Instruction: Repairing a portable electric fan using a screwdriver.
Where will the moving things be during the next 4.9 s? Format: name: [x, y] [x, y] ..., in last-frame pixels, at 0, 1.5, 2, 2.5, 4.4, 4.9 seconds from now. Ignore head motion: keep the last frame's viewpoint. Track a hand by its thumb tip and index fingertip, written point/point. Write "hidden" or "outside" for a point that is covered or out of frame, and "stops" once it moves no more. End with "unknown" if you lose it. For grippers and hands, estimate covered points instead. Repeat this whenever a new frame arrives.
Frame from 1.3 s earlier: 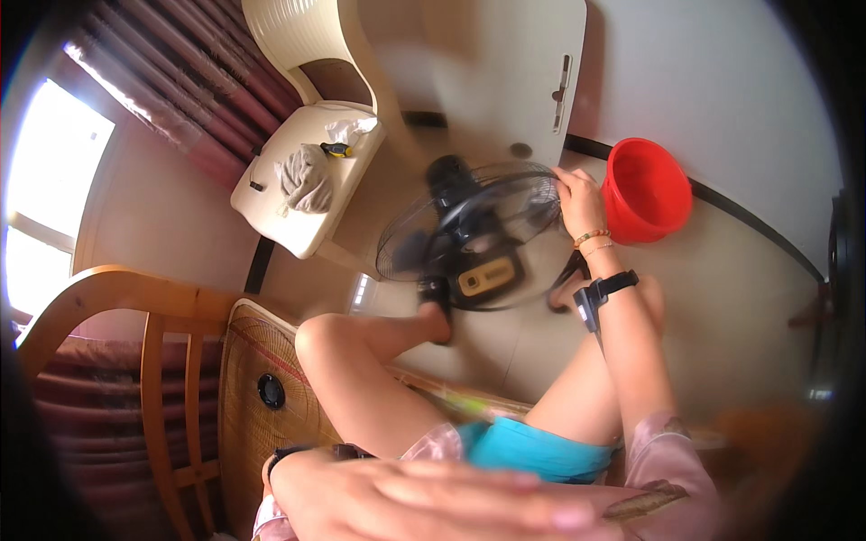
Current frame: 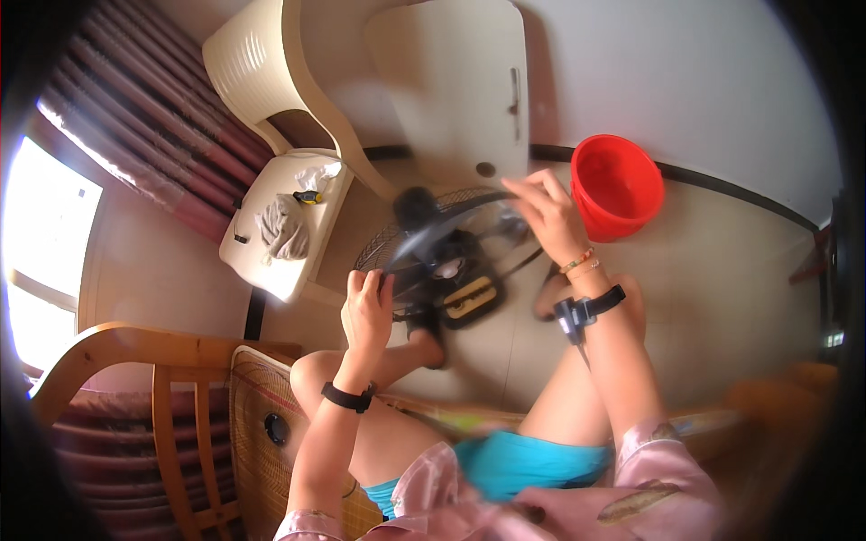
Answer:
black plastic fan rim ring: [460, 243] [439, 250] stops
left hand: [391, 279]/[383, 267] [354, 273]/[348, 267] [346, 280]/[342, 261] [342, 283]/[339, 267] [289, 309]/[290, 303] [288, 237]/[281, 227]
right hand: [517, 202]/[511, 180] [502, 205]/[500, 192] [509, 204]/[508, 194] [517, 224]/[518, 211] [447, 271]/[458, 288] [450, 298]/[465, 296]

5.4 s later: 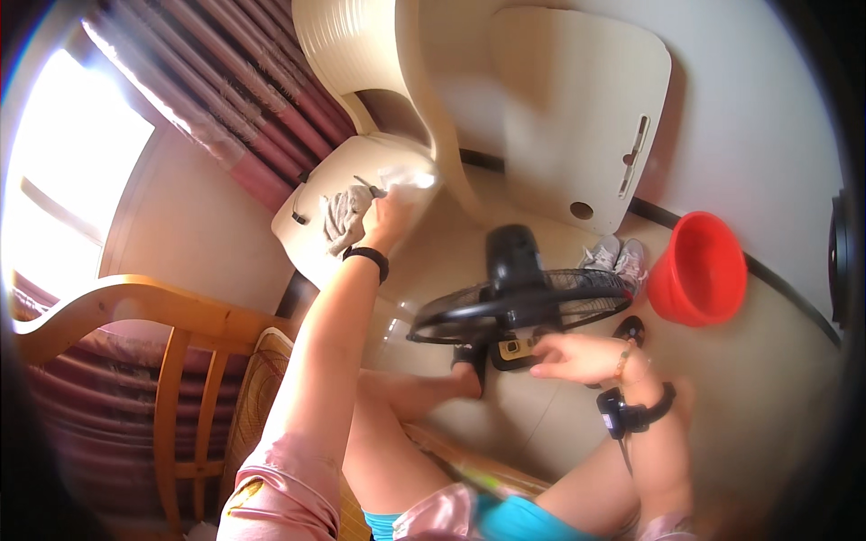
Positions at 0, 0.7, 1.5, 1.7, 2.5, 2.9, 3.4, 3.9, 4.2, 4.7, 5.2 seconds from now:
black and yellow screwdriver: [374, 191] [348, 260] [359, 388] [388, 383] [359, 329] [353, 337] [358, 337] [357, 336] [360, 334] [370, 326] [379, 316]
black plastic fan rim ring: [521, 310] [521, 310] [521, 310] [521, 310] [518, 311] [532, 303] [533, 299] stops
left hand: [417, 199]/[400, 195] [374, 294]/[380, 280] [427, 419]/[400, 390] [441, 436]/[414, 383] [429, 342]/[414, 322] [457, 335]/[431, 325] [447, 328]/[436, 319] stops
right hand: [533, 373]/[541, 355] [466, 374]/[456, 359] [395, 408]/[398, 382] [417, 395]/[427, 385] [385, 324]/[373, 306] [380, 329]/[366, 314] [382, 326]/[368, 311] [381, 323]/[365, 312] [380, 322]/[370, 308] [376, 309]/[391, 300] [389, 304]/[388, 272]

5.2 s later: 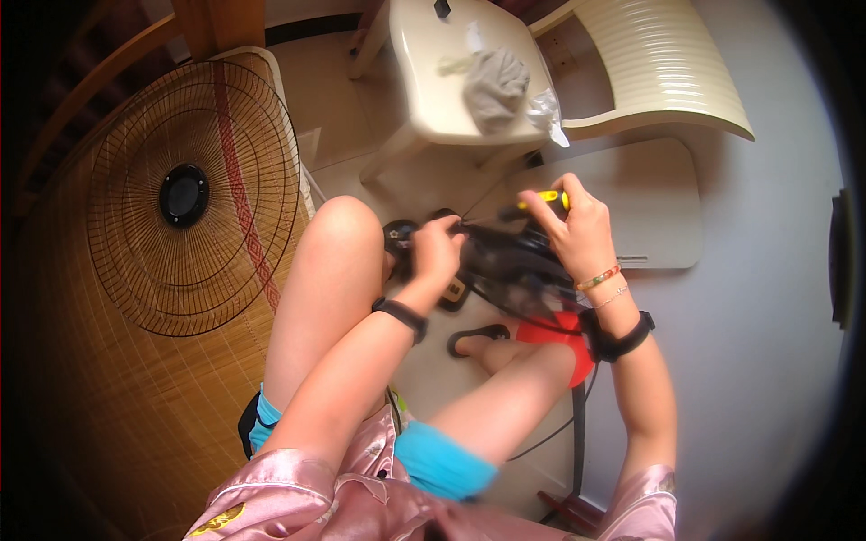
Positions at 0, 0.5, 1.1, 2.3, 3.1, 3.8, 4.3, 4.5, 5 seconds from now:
black and yellow screwdriver: [521, 210] [521, 213] [525, 218] [526, 219] [531, 222] [655, 333] [600, 332] [597, 330] [610, 349]
black plastic fan rim ring: [521, 270] [521, 271] [522, 271] [520, 271] [521, 273] [546, 290] [535, 281] [535, 279] [525, 277]
left hand: [459, 233]/[454, 218] [461, 233]/[455, 218] [459, 232]/[453, 218] [458, 233]/[454, 218] [460, 235]/[454, 221] [512, 252]/[537, 236] [508, 244]/[517, 240] [504, 240]/[509, 240] [486, 237]/[502, 206]
right hand: [530, 207]/[555, 189] [528, 204]/[548, 187] [537, 214]/[553, 185] [541, 206]/[571, 216] [543, 204]/[567, 217] [650, 318]/[661, 310] [592, 319]/[606, 313] [592, 318]/[606, 316] [605, 331]/[625, 326]

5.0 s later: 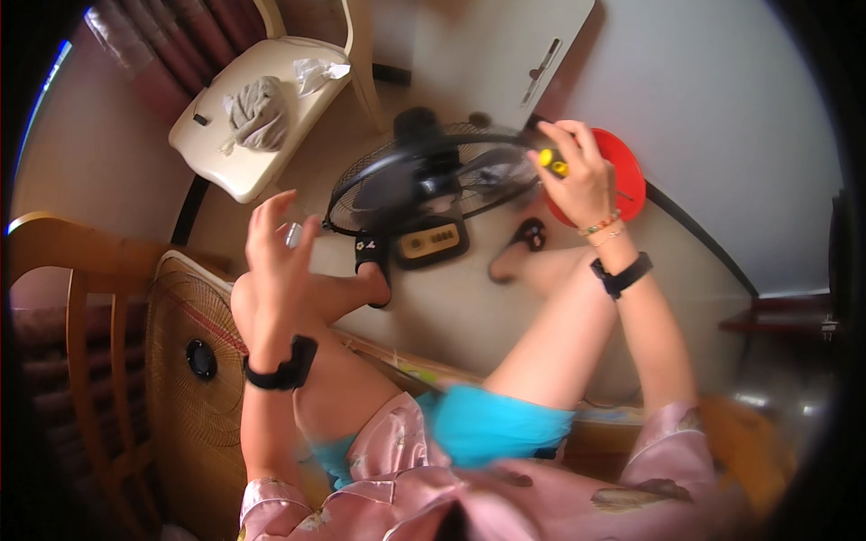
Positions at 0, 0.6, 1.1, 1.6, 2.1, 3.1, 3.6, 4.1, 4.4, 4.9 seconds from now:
black and yellow screwdriver: [562, 166] [500, 216] [423, 273] [427, 262] [428, 261] [428, 259] [431, 265] [449, 247] [468, 232] [469, 279]
round wire front fan grille: [200, 358] [200, 358] [200, 358] hidden hidden hidden hidden [177, 363] [162, 340] [394, 395]
left hand: [311, 220]/[293, 194] [219, 411]/[210, 429] [244, 409]/[243, 418] [380, 243]/[389, 253] [383, 242]/[393, 251] [386, 243]/[398, 246] [389, 242]/[401, 241] [189, 451]/[182, 445] [183, 464]/[159, 441] [227, 455]/[208, 403]
right hand: [535, 155]/[547, 129] [514, 168]/[514, 177] [428, 234]/[429, 240] [428, 233]/[431, 235] [427, 231]/[430, 237] [428, 231]/[430, 234] [429, 238]/[431, 239] [451, 214]/[450, 222] [447, 218]/[448, 205] [518, 254]/[448, 234]

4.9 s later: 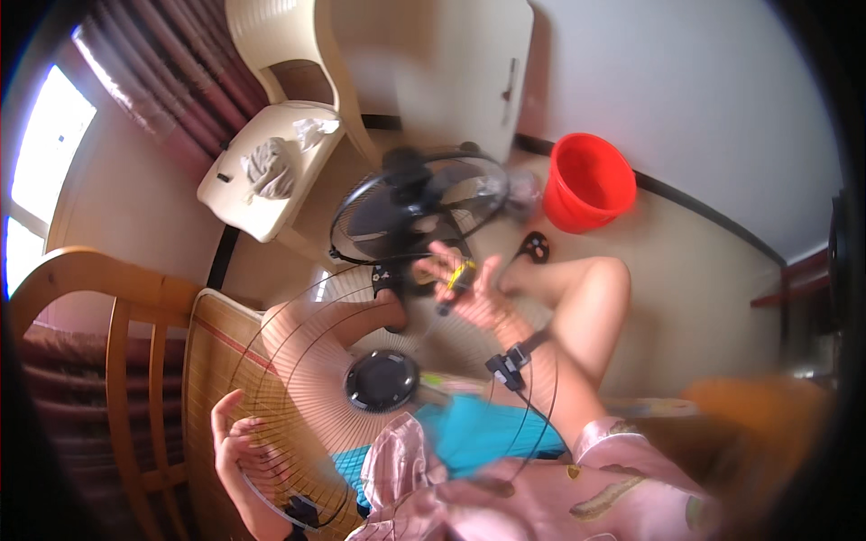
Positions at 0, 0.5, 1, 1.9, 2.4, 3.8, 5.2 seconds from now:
black and yellow screwdriver: [456, 284] [482, 283] [475, 287] [467, 286] [468, 278] [470, 265] [390, 234]
round wire front fan grille: [382, 380] [424, 316] [425, 273] [414, 258] [411, 251] [418, 241] [203, 383]
left hand: [236, 432]/[227, 394] [257, 309]/[295, 307] [322, 259]/[319, 233] [340, 230]/[325, 204] [325, 242]/[326, 206] [331, 233]/[321, 203] [195, 423]/[195, 421]
right hand: [495, 253]/[434, 248] [512, 235]/[472, 257] [506, 240]/[480, 259] [482, 240]/[458, 251] [487, 232]/[455, 242] [493, 220]/[475, 239] [376, 215]/[383, 218]

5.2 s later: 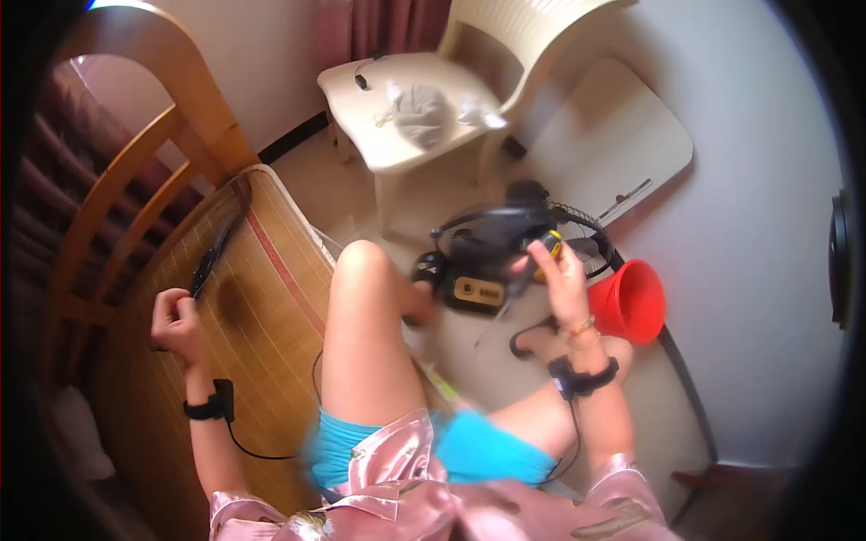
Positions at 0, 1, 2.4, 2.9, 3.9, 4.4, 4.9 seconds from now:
black and yellow screwdriver: [533, 265] [464, 194] [460, 205] stops
round wire front fan grille: [210, 260] [202, 281] stops
left hand: [181, 300]/[184, 298] [439, 256]/[432, 256] [445, 257]/[442, 241] [448, 257]/[444, 241] stops
right hand: [537, 244]/[532, 247] [470, 180]/[479, 159] [463, 199]/[469, 178] [466, 201]/[474, 181] [461, 198]/[468, 180] [467, 200]/[465, 179] [466, 199]/[462, 166]

